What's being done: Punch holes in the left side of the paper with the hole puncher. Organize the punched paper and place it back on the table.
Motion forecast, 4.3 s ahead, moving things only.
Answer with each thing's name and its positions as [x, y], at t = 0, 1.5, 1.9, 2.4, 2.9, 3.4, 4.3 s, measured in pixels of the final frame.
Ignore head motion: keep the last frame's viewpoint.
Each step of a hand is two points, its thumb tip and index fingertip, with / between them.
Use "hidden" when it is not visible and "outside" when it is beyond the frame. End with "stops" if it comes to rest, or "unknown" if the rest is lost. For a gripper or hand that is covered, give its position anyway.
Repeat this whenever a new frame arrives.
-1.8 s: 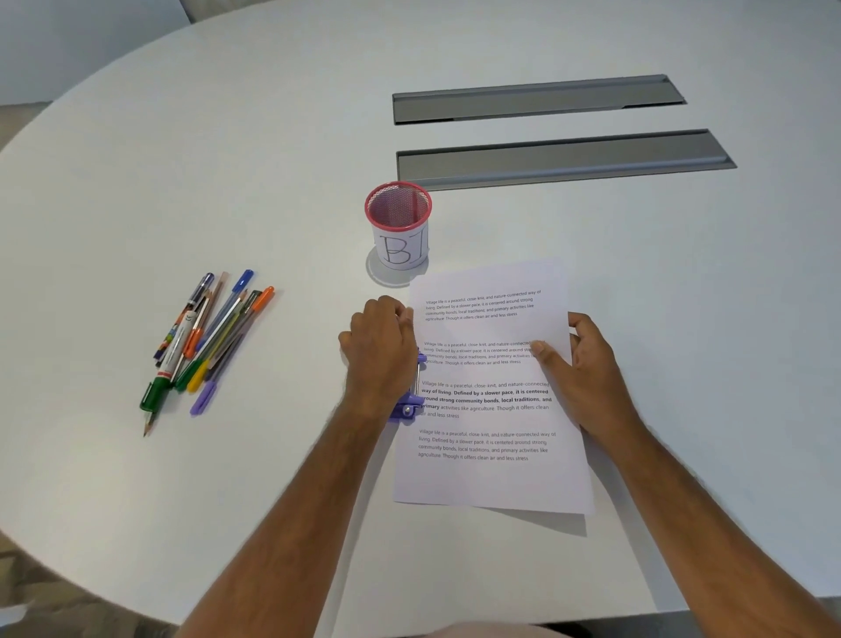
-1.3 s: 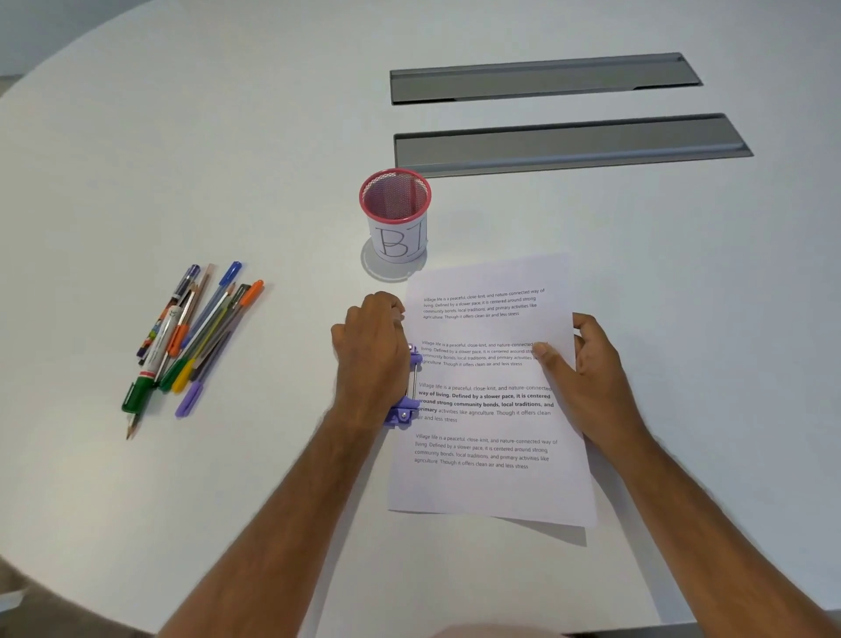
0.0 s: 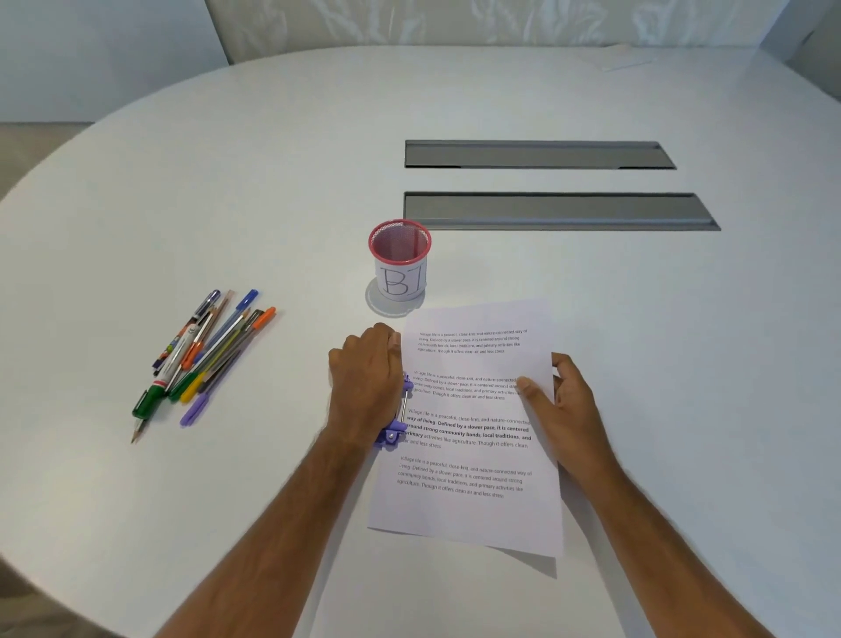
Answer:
printed white paper: [469, 424] [473, 425] [474, 420] [501, 417] [538, 421] [548, 414] [639, 326]
purple hole puncher: [397, 416] [391, 408] [386, 409] [326, 392] [306, 395] stops
left hand: [383, 338]/[387, 355] [391, 381]/[384, 374] [386, 381]/[378, 368] [319, 364]/[318, 351] [296, 369]/[293, 356] [443, 339]/[433, 339] [566, 315]/[575, 298]
right hand: [523, 381]/[528, 365] [528, 382]/[531, 365] [530, 381]/[533, 364] [557, 378]/[559, 362] [594, 379]/[596, 362] [608, 371]/[611, 352] [708, 332]/[720, 303]

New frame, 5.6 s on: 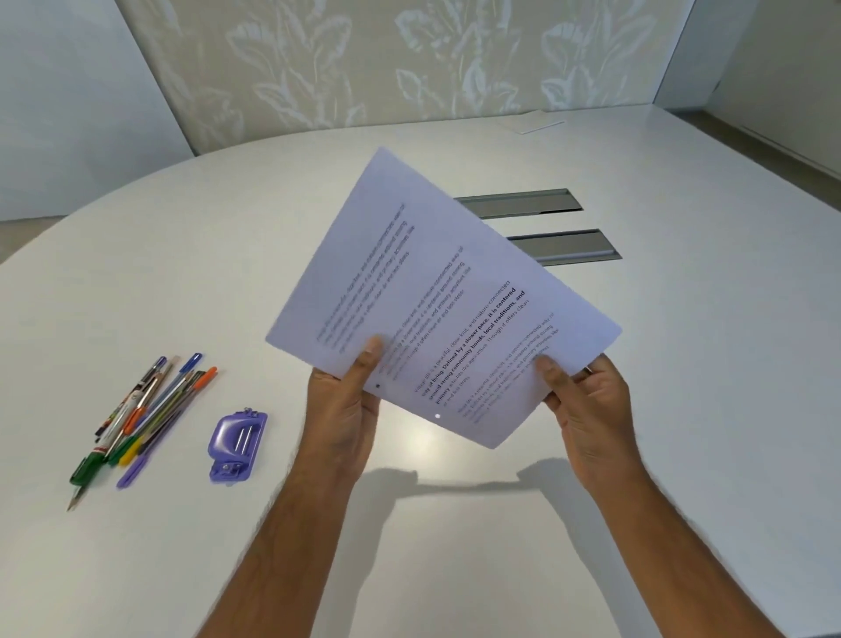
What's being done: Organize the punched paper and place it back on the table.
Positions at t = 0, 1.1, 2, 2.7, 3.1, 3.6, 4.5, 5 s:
printed white paper: [431, 313] [481, 369] [458, 305] [477, 340] [476, 321] [469, 349] [415, 280] [454, 317]
left hand: [381, 340]/[360, 301] [401, 393]/[402, 367] [368, 347]/[350, 317] [380, 381]/[368, 367] [397, 335]/[388, 321] [415, 357]/[408, 330] [368, 323]/[353, 293] [341, 338]/[332, 327]
right hand: [542, 357]/[550, 333] [556, 384]/[565, 365] [559, 360]/[568, 323] [551, 344]/[559, 320] [545, 324]/[554, 297] [530, 346]/[534, 333] [534, 352]/[544, 343] [584, 328]/[588, 318]

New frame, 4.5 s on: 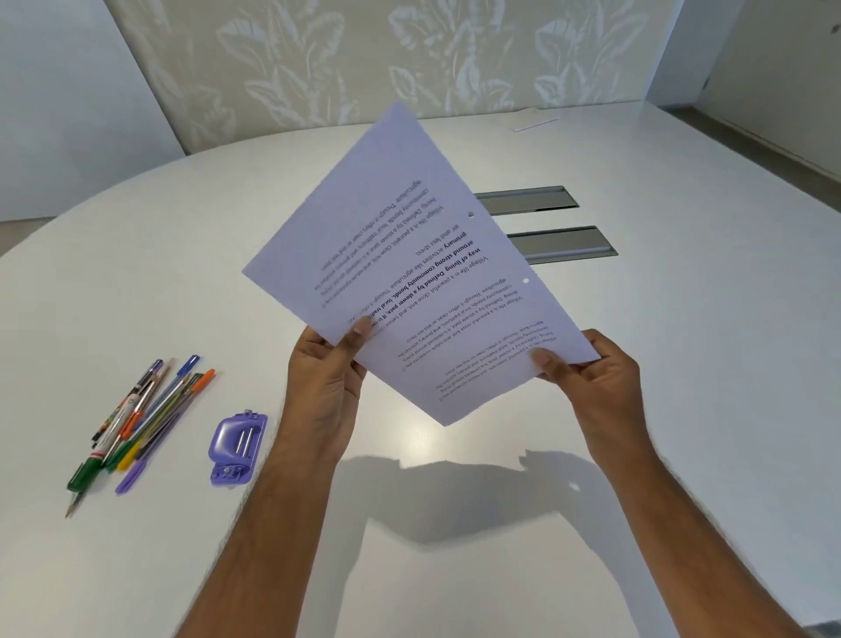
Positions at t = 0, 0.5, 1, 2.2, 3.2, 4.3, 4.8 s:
printed white paper: [418, 279] [456, 318] [461, 336] [474, 334] [537, 402] [579, 459] [567, 455]
left hand: [371, 322]/[355, 292] [344, 338]/[334, 328] [361, 341]/[355, 324] [382, 372]/[376, 351] [421, 428]/[405, 412] [501, 475]/[492, 438] [481, 470]/[471, 440]
right hand: [538, 349]/[547, 340] [587, 325]/[591, 315] [584, 313]/[592, 309] [576, 347]/[579, 327] [577, 376]/[587, 354] [589, 403]/[607, 378] [585, 419]/[609, 392]

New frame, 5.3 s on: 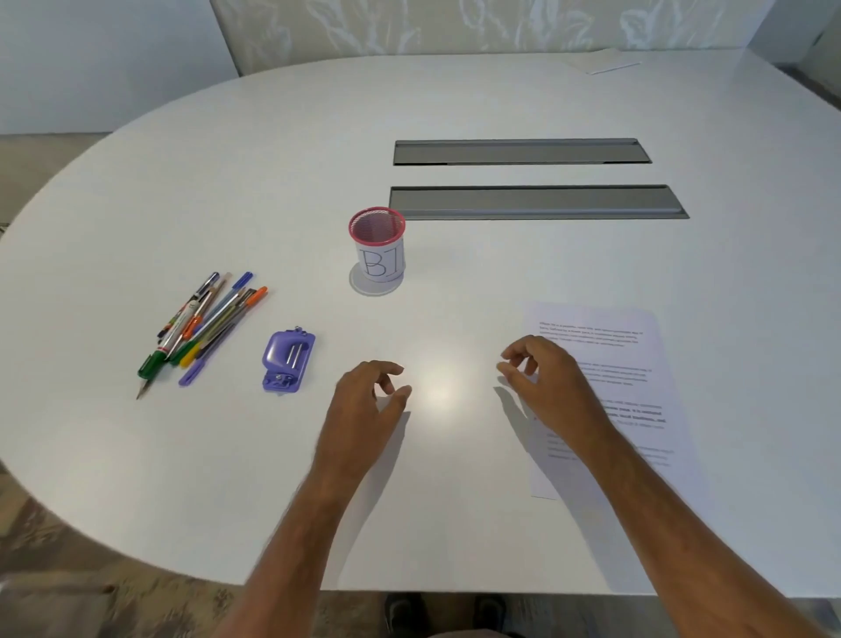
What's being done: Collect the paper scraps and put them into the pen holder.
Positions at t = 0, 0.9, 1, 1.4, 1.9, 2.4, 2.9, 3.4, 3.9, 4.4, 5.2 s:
tiny paper scrap: hidden [371, 350] [371, 350] [371, 350] [369, 354] [383, 337] [388, 241] [387, 208] [388, 203] [382, 204] hidden
tiny paper scraps: hidden hidden hidden hidden [343, 400] [342, 368] [348, 260] [363, 204] [370, 201] [371, 200] hidden
left hand: [404, 388]/[403, 374] [359, 404]/[357, 385] [361, 402]/[358, 386] [355, 400]/[357, 397] [340, 390]/[341, 380] [334, 364]/[317, 347] [351, 264]/[326, 238] [370, 209]/[351, 177] [372, 204]/[357, 176] [371, 207]/[359, 179] [366, 202]/[356, 188]
right hand: [502, 370]/[506, 364] [388, 365]/[387, 357] [382, 369]/[381, 361] [384, 353]/[384, 345] [367, 358]/[378, 348] [390, 337]/[389, 332] [392, 244]/[408, 233] [394, 217]/[395, 207] stops

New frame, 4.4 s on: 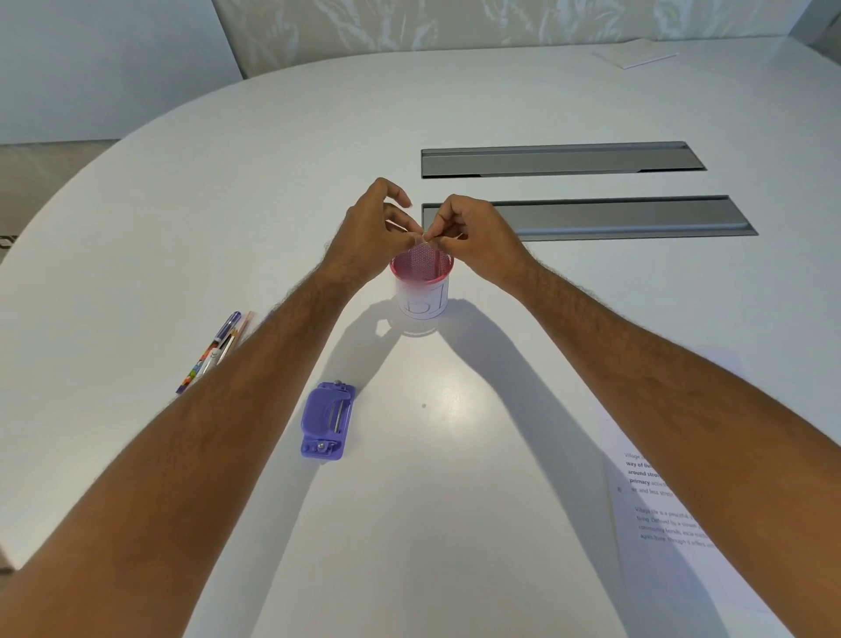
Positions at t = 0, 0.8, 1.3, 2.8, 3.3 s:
tiny paper scrap: [423, 405] [423, 405] [423, 405] [447, 276] [419, 249]
left hand: [418, 242]/[404, 211] [414, 238]/[401, 222] [402, 349]/[392, 311] [392, 372]/[393, 348] [396, 369]/[392, 349]
right hand: [438, 246]/[439, 238] [444, 249]/[447, 242] [432, 378]/[432, 378] [454, 283]/[453, 287] [432, 245]/[423, 248]

